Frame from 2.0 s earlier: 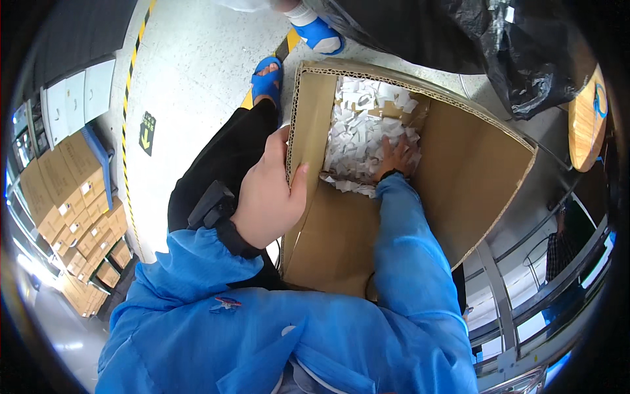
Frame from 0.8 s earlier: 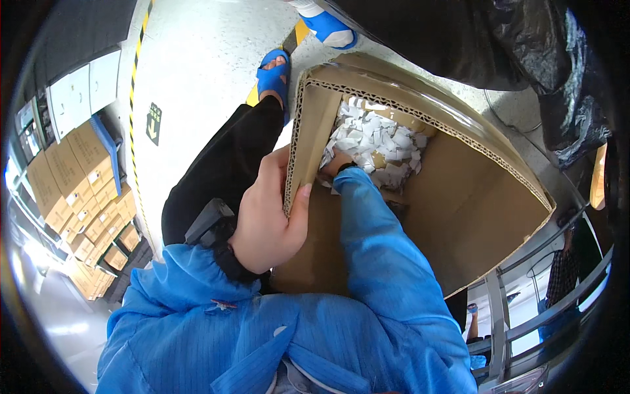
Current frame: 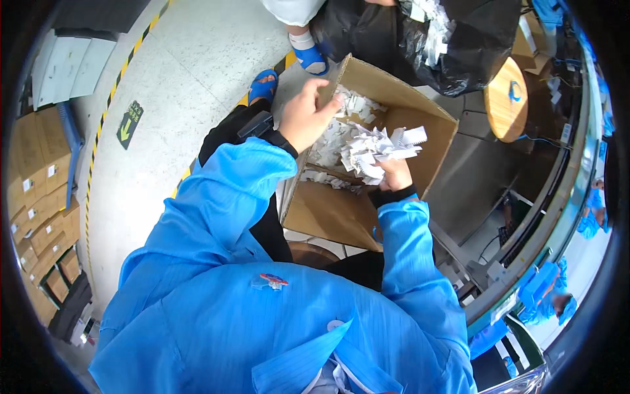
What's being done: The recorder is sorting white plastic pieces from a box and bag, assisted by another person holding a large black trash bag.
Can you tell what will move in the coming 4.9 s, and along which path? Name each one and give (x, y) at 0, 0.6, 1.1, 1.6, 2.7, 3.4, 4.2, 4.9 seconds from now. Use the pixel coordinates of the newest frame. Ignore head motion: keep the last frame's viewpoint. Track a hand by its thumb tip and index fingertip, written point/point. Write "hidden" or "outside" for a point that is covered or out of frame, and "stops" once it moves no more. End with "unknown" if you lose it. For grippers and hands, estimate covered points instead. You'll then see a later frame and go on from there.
large bunch of white plastic scraps: (377, 150) (466, 126) (443, 23) (420, 20) (416, 22) (416, 22) (416, 22) hidden
left hand: (337, 99)/(324, 88) (439, 136)/(434, 43) outside outside outside (404, 25)/(410, 30) (398, 156)/(408, 125) (340, 130)/(342, 122)
right hand: (374, 155)/(375, 137) (465, 136)/(461, 104) (462, 29)/(452, 25) (454, 20)/(449, 23) (486, 7)/(460, 4) (453, 12)/(443, 3) (527, 278)/(532, 274) (538, 256)/(534, 266)

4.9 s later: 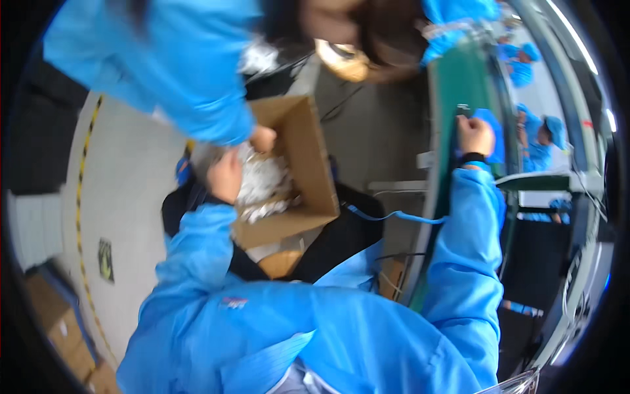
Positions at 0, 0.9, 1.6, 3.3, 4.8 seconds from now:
left hand: (240, 160)/(240, 155) (238, 190)/(219, 164) (229, 190)/(214, 167) (226, 193)/(211, 175) (235, 189)/(215, 164)
right hand: (461, 118)/(467, 127) (307, 231)/(309, 230) (283, 232)/(283, 228) (282, 229)/(284, 223) (274, 197)/(277, 194)

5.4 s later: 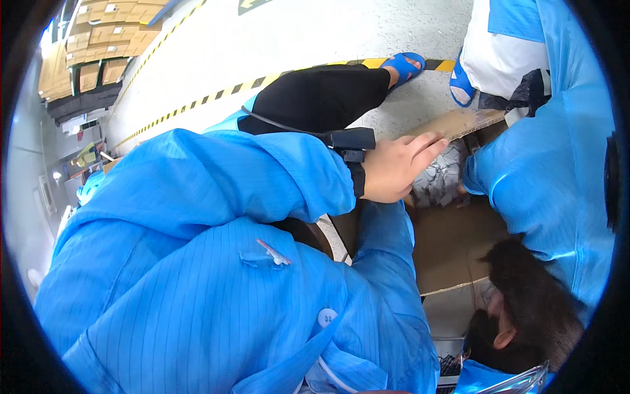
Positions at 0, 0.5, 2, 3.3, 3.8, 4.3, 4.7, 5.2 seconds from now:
handful of white plastic scraps: (429, 185) (425, 187) (417, 233) (426, 241) (429, 226) (428, 230) (411, 218) (386, 206)
left hand: (408, 177)/(443, 140) (408, 179)/(443, 143) (413, 244)/(440, 236) (414, 228)/(446, 217) (427, 207)/(432, 198) (442, 207)/(437, 211) (391, 206)/(394, 198) (386, 205)/(380, 192)
right hand: (374, 165)/(386, 165) (368, 164)/(380, 163) (437, 240)/(437, 224) (451, 268)/(452, 241) (448, 243)/(451, 231) (455, 256)/(450, 233) (422, 224)/(422, 217) (395, 209)/(398, 213)

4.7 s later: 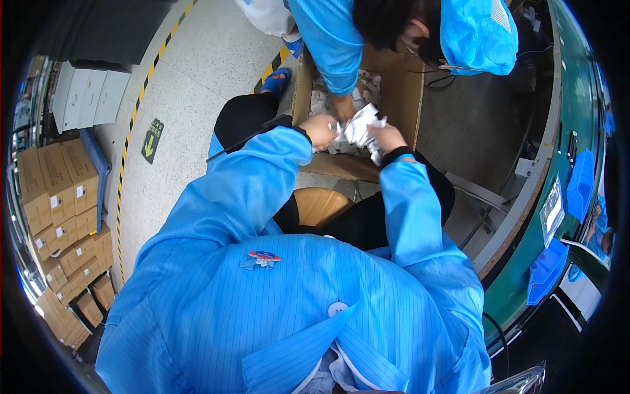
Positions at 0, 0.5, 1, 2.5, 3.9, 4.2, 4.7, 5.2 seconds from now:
handful of white plastic scraps: (358, 131) (342, 147) (338, 149) outside hidden hidden hidden hidden
small handful of white plastic scraps: hidden hidden hidden hidden (331, 106) (331, 106) (331, 106) (338, 116)
left hand: (337, 137)/(335, 134) (338, 143)/(328, 144) (331, 147)/(329, 137) outside (310, 73)/(303, 47) (304, 80)/(314, 57) (329, 122)/(314, 119) (321, 140)/(313, 122)
right hand: (367, 125)/(364, 124) (347, 141)/(354, 143) (343, 143)/(349, 145) outside (329, 95)/(356, 91) (352, 110)/(365, 105) (345, 133)/(361, 107) (345, 144)/(358, 133)

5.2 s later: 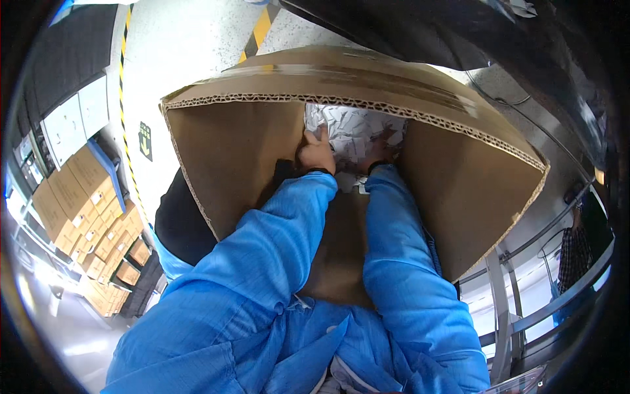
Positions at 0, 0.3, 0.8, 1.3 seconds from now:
small handful of white plastic scraps: (349, 141) (344, 152) (338, 148) (339, 192)
left hand: (328, 157)/(318, 128) (320, 158)/(324, 132) (340, 163)/(340, 156) (347, 152)/(354, 138)
right hand: (364, 153)/(384, 135) (353, 176)/(378, 142) (334, 169)/(341, 137) (351, 156)/(356, 124)

